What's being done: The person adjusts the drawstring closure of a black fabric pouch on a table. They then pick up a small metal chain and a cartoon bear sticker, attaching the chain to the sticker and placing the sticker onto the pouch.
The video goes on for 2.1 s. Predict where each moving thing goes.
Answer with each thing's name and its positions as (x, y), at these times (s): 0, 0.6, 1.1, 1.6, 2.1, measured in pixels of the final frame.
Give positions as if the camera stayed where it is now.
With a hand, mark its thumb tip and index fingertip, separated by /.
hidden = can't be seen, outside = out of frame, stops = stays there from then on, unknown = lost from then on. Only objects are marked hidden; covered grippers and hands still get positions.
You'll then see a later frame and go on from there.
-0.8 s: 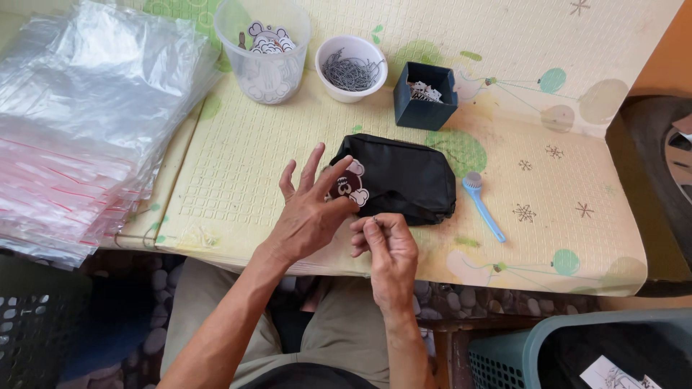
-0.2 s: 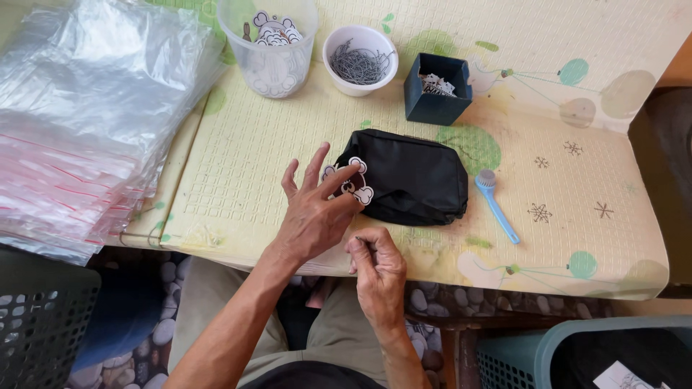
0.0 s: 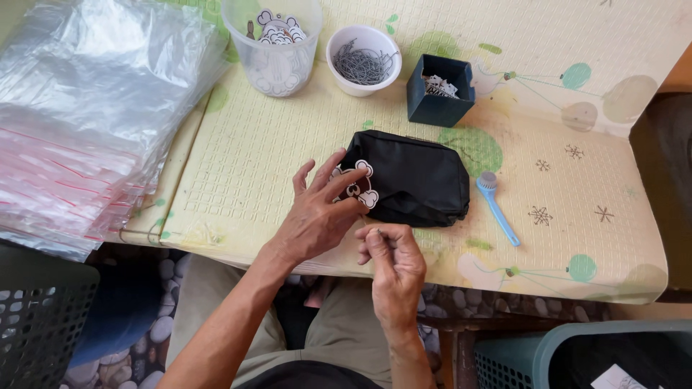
black fabric pouch: (409, 178) (409, 178) (405, 180) (405, 204) (390, 216)
cartoon bear sticker tag: (354, 187) (351, 188) (342, 193) (358, 184) (346, 144)
small metal chain: hidden (362, 227) (370, 218) (405, 214) (363, 168)
left hand: (354, 206)/(362, 213) (350, 212)/(361, 206) (345, 219)/(353, 160) (360, 208)/(378, 139) (349, 168)/(351, 123)
right hand: (373, 232)/(366, 238) (365, 237)/(362, 240) (394, 217)/(394, 217) (453, 214)/(447, 217) (374, 174)/(380, 178)

